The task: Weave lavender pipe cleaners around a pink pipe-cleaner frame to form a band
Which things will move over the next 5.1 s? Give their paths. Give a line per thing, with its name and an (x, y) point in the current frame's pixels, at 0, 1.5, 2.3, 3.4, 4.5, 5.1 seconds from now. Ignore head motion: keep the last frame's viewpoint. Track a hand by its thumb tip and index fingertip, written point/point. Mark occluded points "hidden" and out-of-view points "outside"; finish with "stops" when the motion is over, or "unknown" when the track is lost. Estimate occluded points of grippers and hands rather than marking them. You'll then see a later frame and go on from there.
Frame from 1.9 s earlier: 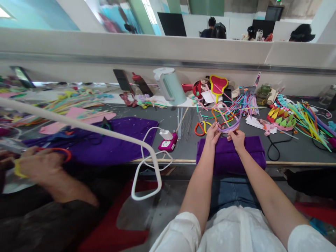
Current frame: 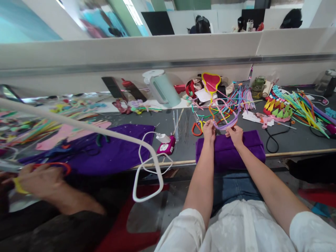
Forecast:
left hand: (213, 120)/(212, 121) (212, 121)/(213, 119) (215, 121)/(214, 122) (215, 121)/(214, 121) (213, 120)/(213, 121) (224, 124)/(222, 123)

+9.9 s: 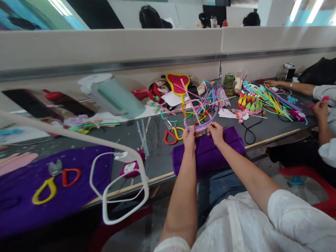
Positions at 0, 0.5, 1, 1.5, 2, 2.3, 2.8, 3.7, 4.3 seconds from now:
left hand: (193, 126)/(195, 126) (190, 126)/(194, 127) (191, 127)/(193, 128) (192, 127)/(194, 127) (192, 127)/(194, 126) (192, 126)/(194, 126) (191, 126)/(194, 126) (202, 127)/(201, 125) (201, 127)/(199, 125)
right hand: (208, 125)/(209, 127) (208, 125)/(209, 127) (209, 124)/(209, 127) (210, 124)/(210, 126) (214, 120)/(214, 123) (215, 120)/(216, 123) (216, 120)/(216, 123) (213, 121)/(214, 123) (213, 120)/(212, 121)

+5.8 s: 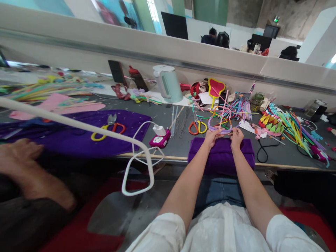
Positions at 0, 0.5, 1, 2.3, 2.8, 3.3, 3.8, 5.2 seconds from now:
right hand: (234, 127)/(233, 130) (233, 127)/(234, 131) (232, 127)/(233, 130) (236, 127)/(238, 130) (234, 128)/(235, 127) (233, 128)/(232, 128) (234, 128)/(237, 124) (238, 126)/(238, 127)

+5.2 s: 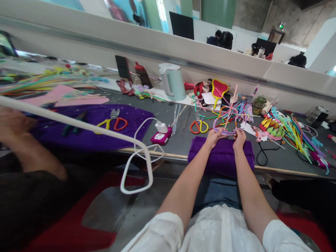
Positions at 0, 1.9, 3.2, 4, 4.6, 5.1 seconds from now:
right hand: (240, 127)/(240, 128) (236, 129)/(235, 129) (234, 132)/(232, 129) (238, 131)/(235, 129) (240, 130)/(237, 129) (239, 130)/(236, 131)

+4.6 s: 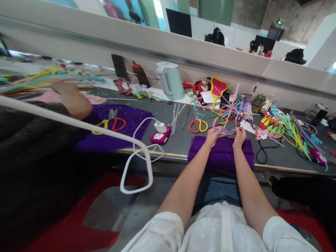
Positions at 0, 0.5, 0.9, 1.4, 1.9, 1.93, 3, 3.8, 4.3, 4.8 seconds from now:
left hand: (222, 129)/(224, 128) (222, 129)/(224, 128) (222, 129)/(224, 128) (222, 129)/(224, 128) (223, 129)/(224, 128) (223, 129)/(224, 128) (216, 125)/(219, 126) (217, 126)/(219, 127) (223, 131)/(222, 129) (222, 131)/(220, 130)
right hand: (240, 129)/(236, 128) (239, 129)/(236, 130) (238, 128)/(236, 130) (235, 128)/(235, 128) (236, 128)/(239, 128) (236, 128)/(240, 128) (233, 129)/(232, 132) (234, 130)/(232, 131) (231, 130)/(230, 132) (230, 130)/(230, 132)

